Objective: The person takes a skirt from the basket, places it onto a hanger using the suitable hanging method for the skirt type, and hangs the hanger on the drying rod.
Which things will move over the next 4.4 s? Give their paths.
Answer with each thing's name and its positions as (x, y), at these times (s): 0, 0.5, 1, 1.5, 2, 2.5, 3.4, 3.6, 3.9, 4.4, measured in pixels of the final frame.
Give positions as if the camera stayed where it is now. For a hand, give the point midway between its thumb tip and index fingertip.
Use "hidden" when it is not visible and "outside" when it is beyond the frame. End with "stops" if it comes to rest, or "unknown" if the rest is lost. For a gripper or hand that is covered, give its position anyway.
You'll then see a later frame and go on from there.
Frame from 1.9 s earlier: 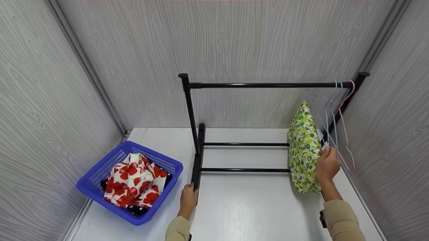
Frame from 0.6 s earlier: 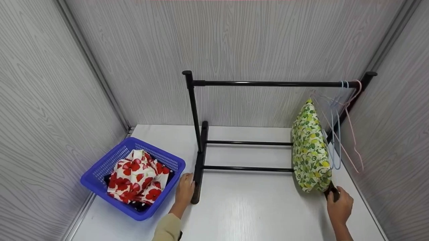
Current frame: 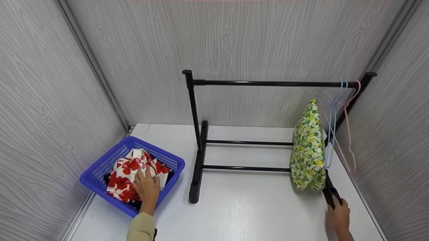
white skirt with red flowers: (136, 175) (137, 175) (137, 175) (138, 175) (141, 175) (151, 171) (221, 148) (242, 153) (239, 165) (239, 169)
left hand: (151, 168) (133, 181) (134, 184) (131, 185) (142, 182) (151, 159) (203, 126) (215, 127) (226, 136) (224, 142)
right hand: (329, 197) (330, 196) (330, 196) (329, 194) (329, 192) (328, 192) (329, 192) (329, 192) (329, 193) (299, 187)

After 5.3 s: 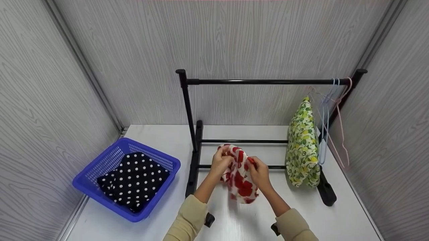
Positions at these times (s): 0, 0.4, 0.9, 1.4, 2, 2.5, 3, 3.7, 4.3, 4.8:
white skirt with red flowers: (240, 174) (241, 170) (247, 170) (244, 169) (235, 171) (234, 175) (237, 184) (250, 174) (250, 166) (244, 173)
left hand: (230, 149) (237, 163) (220, 157) (214, 144) (213, 139) (216, 141) (238, 156) (217, 160) (192, 145) (198, 135)
right hand: (244, 158) (245, 149) (256, 147) (261, 153) (259, 171) (232, 186) (236, 153) (246, 137) (278, 131) (286, 142)

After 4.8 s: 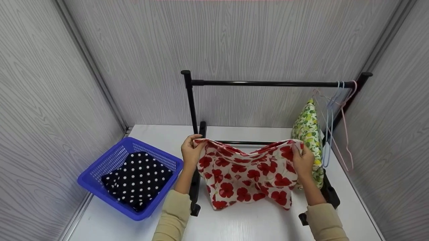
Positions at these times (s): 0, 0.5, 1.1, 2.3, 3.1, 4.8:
white skirt with red flowers: (247, 174) (240, 184) (243, 186) (239, 164) (235, 173) (234, 185)
left hand: (201, 135) (238, 147) (223, 165) (187, 128) (198, 124) (206, 164)
right hand: (290, 144) (250, 151) (247, 156) (289, 128) (286, 133) unknown

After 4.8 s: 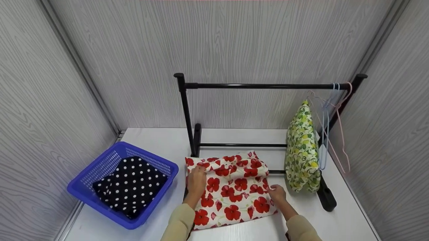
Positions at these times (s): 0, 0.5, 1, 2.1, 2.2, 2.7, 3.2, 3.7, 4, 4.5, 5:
left hand: (202, 168) (244, 204) (253, 207) (247, 198) stops

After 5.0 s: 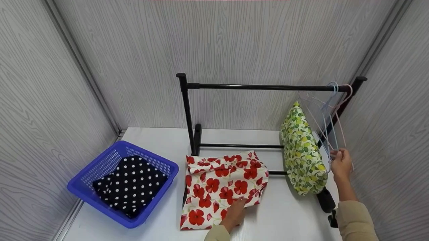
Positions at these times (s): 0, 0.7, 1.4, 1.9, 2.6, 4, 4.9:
white skirt with red flowers: (223, 188) (223, 188) (223, 188) (223, 188) (223, 188) (213, 183) (210, 177)
light blue wire hanger: (330, 125) (332, 126) (336, 127) (338, 125) (350, 130) (292, 155) (282, 168)
left hand: (244, 200) (244, 201) (245, 201) (244, 201) (244, 195) (231, 170) (223, 158)
right hand: (335, 147) (336, 150) (344, 149) (345, 146) (368, 155) (306, 173) (292, 183)

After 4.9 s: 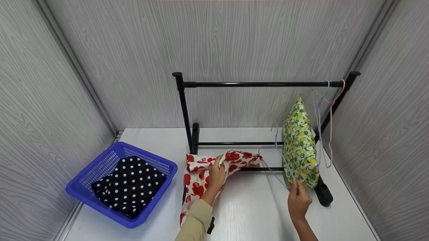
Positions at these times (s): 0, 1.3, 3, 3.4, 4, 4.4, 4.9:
white skirt with red flowers: (209, 175) (214, 163) (219, 185) (219, 186) (227, 183) (232, 182) (233, 182)
light blue wire hanger: (280, 163) (258, 168) (237, 167) (234, 168) (219, 171) (221, 170) (231, 171)
left hand: (222, 155) (215, 143) (243, 171) (236, 173) (222, 174) (222, 173) (234, 176)
right hand: (290, 178) (264, 184) (262, 181) (252, 179) (265, 179) (271, 181) (268, 183)

